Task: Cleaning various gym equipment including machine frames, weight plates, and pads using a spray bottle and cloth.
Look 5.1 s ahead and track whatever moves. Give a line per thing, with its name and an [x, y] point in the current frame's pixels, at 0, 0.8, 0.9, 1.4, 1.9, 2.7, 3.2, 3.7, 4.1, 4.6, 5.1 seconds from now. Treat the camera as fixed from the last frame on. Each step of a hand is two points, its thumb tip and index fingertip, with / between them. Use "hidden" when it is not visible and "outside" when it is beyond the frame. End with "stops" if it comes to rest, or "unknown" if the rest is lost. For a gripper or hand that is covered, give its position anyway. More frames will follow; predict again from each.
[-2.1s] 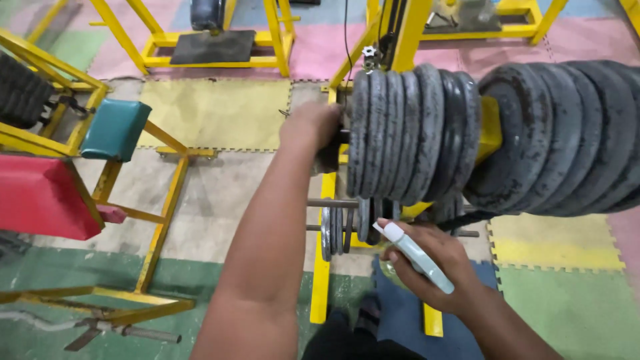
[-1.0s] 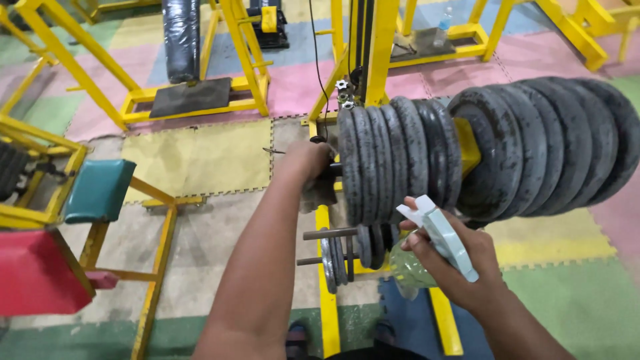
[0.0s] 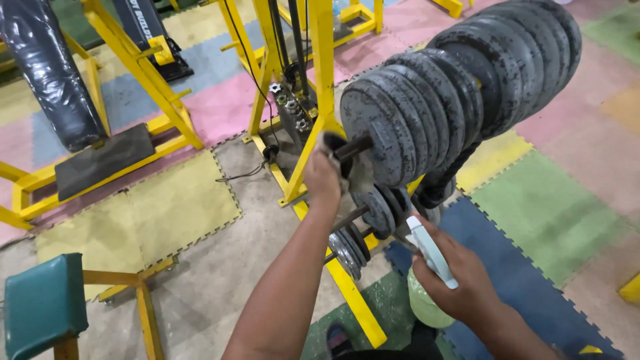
green spray bottle with pale blue trigger head: [430, 272] [429, 259] [430, 258] [435, 260] [440, 259] [452, 261] [453, 260] [460, 260] [465, 262] [461, 264] [465, 273]
round dark cloth with beige edge: [345, 162] [307, 152] [309, 150] [366, 141] [365, 149] [351, 85] [375, 120] [360, 106] [356, 87] [411, 104] [377, 80]
left hand: [317, 153]/[332, 155] [297, 170]/[310, 155] [300, 168]/[312, 151] [387, 154]/[358, 130] [395, 168]/[363, 143] [357, 85]/[351, 77] [415, 149]/[411, 116] [412, 103]/[395, 75] [404, 76]/[398, 64] [459, 144]/[459, 105] [407, 88]/[387, 70]
right hand: [417, 264]/[415, 219] [418, 248]/[412, 212] [422, 248]/[413, 213] [427, 253]/[417, 219] [431, 253]/[424, 217] [443, 256]/[433, 218] [444, 254]/[439, 218] [450, 253]/[447, 216] [454, 254]/[451, 218] [450, 261]/[443, 220] [455, 266]/[447, 234]

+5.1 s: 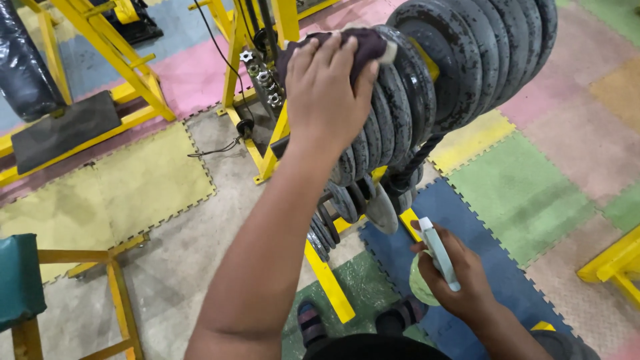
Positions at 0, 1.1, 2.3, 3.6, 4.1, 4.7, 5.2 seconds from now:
green spray bottle with pale blue trigger head: [433, 265] [375, 267] [358, 286] [332, 301] [321, 305] [321, 301] [325, 289]
round dark cloth with beige edge: [338, 54] [290, 232] [275, 251] [264, 242] [257, 234] [301, 204] [326, 201]
left hand: [371, 64]/[350, 41] [261, 221]/[284, 216] [258, 245]/[265, 245] [257, 234]/[264, 233] [253, 227]/[254, 226] [304, 224]/[304, 200] [329, 220]/[339, 201]
right hand: [424, 258]/[417, 225] [369, 272]/[359, 250] [348, 285]/[347, 252] [326, 305]/[329, 279] [312, 297]/[328, 278] [312, 300]/[332, 278] [318, 294]/[331, 269]

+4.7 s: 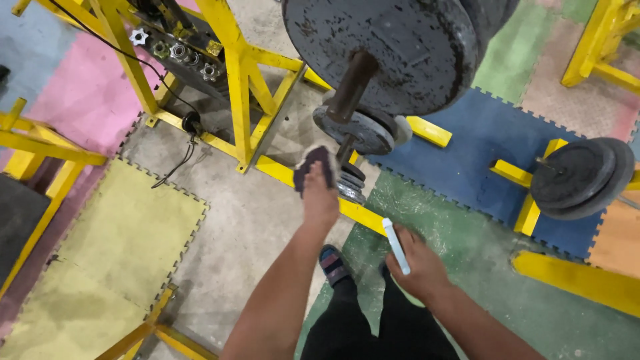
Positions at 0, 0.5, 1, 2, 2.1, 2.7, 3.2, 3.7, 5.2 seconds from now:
green spray bottle with pale blue trigger head: [399, 254] [392, 240] [399, 237] [416, 234] [415, 233] [407, 238] [341, 253] [281, 279] outside
round dark cloth with beige edge: [315, 170] [331, 152] [312, 197] hidden hidden [343, 197] [260, 245] [190, 312] outside
left hand: [330, 189]/[317, 164] [343, 170]/[344, 146] [311, 190]/[309, 203] [322, 140]/[311, 139] [311, 133]/[297, 126] [307, 200]/[326, 194] [252, 255]/[245, 243] [178, 324]/[179, 311] outside
right hand: [390, 258]/[396, 227] [388, 248]/[386, 219] [397, 246]/[391, 219] [410, 242]/[408, 214] [410, 241]/[407, 213] [402, 244]/[394, 218] [341, 259]/[316, 249] [281, 286]/[251, 274] outside

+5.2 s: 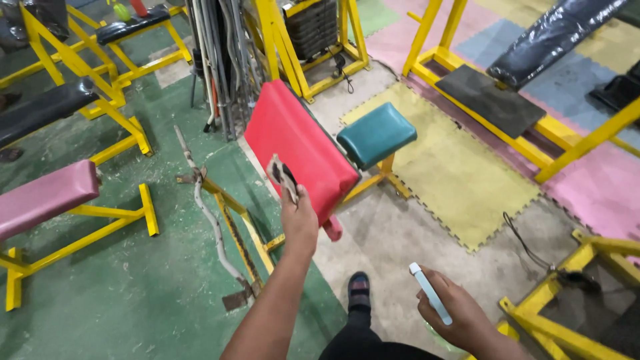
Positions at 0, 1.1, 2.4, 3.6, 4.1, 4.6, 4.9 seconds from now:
green spray bottle with pale blue trigger head: [431, 296] [381, 196] [361, 138] [371, 143] [374, 164] [372, 155] [371, 132]
round dark cloth with beige edge: [284, 179] [306, 147] [331, 173] [315, 155] [307, 177] [305, 174] [318, 174]
left hand: [300, 190]/[296, 177] [333, 149]/[327, 138] [365, 178]/[357, 167] [345, 155]/[337, 146] [300, 182]/[299, 180] [302, 172]/[302, 167] [335, 167]/[325, 161]
right hand: [424, 304]/[416, 273] [378, 203]/[366, 183] [355, 143]/[338, 136] [372, 150]/[354, 140] [380, 169]/[359, 163] [375, 161]/[358, 152] [367, 136]/[354, 128]

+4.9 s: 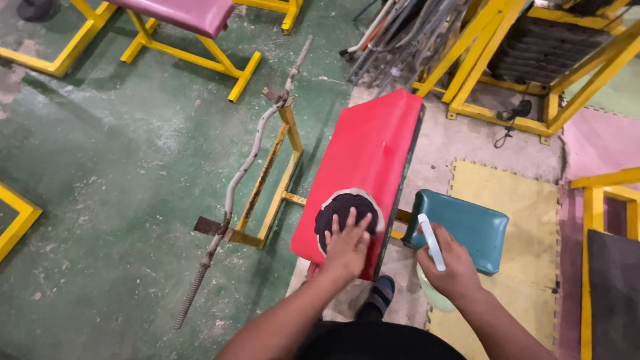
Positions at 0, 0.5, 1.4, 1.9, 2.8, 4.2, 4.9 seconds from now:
green spray bottle with pale blue trigger head: [432, 254] [430, 265] [439, 269] [432, 265] [399, 270] [402, 295] [425, 289]
round dark cloth with beige edge: [348, 221] [368, 190] [368, 119] [368, 156] [364, 234] [320, 223] [376, 184]
left hand: [368, 235]/[370, 216] [393, 225]/[398, 203] [393, 124]/[388, 101] [393, 170]/[389, 144] [378, 282]/[388, 259] [318, 221]/[328, 210] [402, 214]/[404, 185]
right hand: [425, 252]/[423, 229] [423, 266]/[425, 241] [434, 277]/[428, 245] [425, 275]/[422, 242] [390, 278]/[394, 248] [401, 308]/[392, 280] [418, 299]/[420, 266]

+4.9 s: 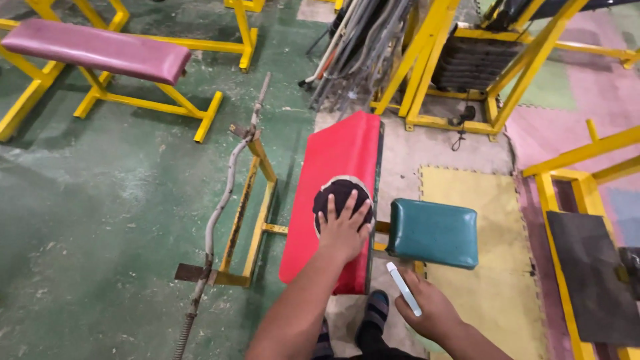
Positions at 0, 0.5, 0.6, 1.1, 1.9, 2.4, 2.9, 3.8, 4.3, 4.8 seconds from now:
green spray bottle with pale blue trigger head: [404, 290] [397, 304] [390, 308] [382, 325] [390, 331] [403, 325] [449, 298] [461, 260] [432, 224] [411, 203]
round dark cloth with beige edge: [343, 205] [333, 250] [326, 250] [304, 272] [330, 291] [341, 249] [349, 193] [339, 181] [336, 165] [342, 161]
left hand: [371, 227]/[367, 202] [353, 275]/[350, 252] [343, 272]/[341, 251] [310, 273]/[304, 271] [331, 281]/[336, 267] [366, 284]/[365, 259] [369, 224]/[373, 192] [362, 198]/[358, 170] [362, 171]/[353, 147] [367, 168]/[356, 146]
right hand: [400, 301]/[395, 270] [393, 314]/[386, 285] [387, 320]/[376, 288] [380, 337]/[369, 305] [389, 344]/[378, 308] [399, 339]/[396, 301] [449, 308]/[438, 278] [464, 270]/[443, 246] [434, 234]/[414, 211] [413, 211]/[394, 191]

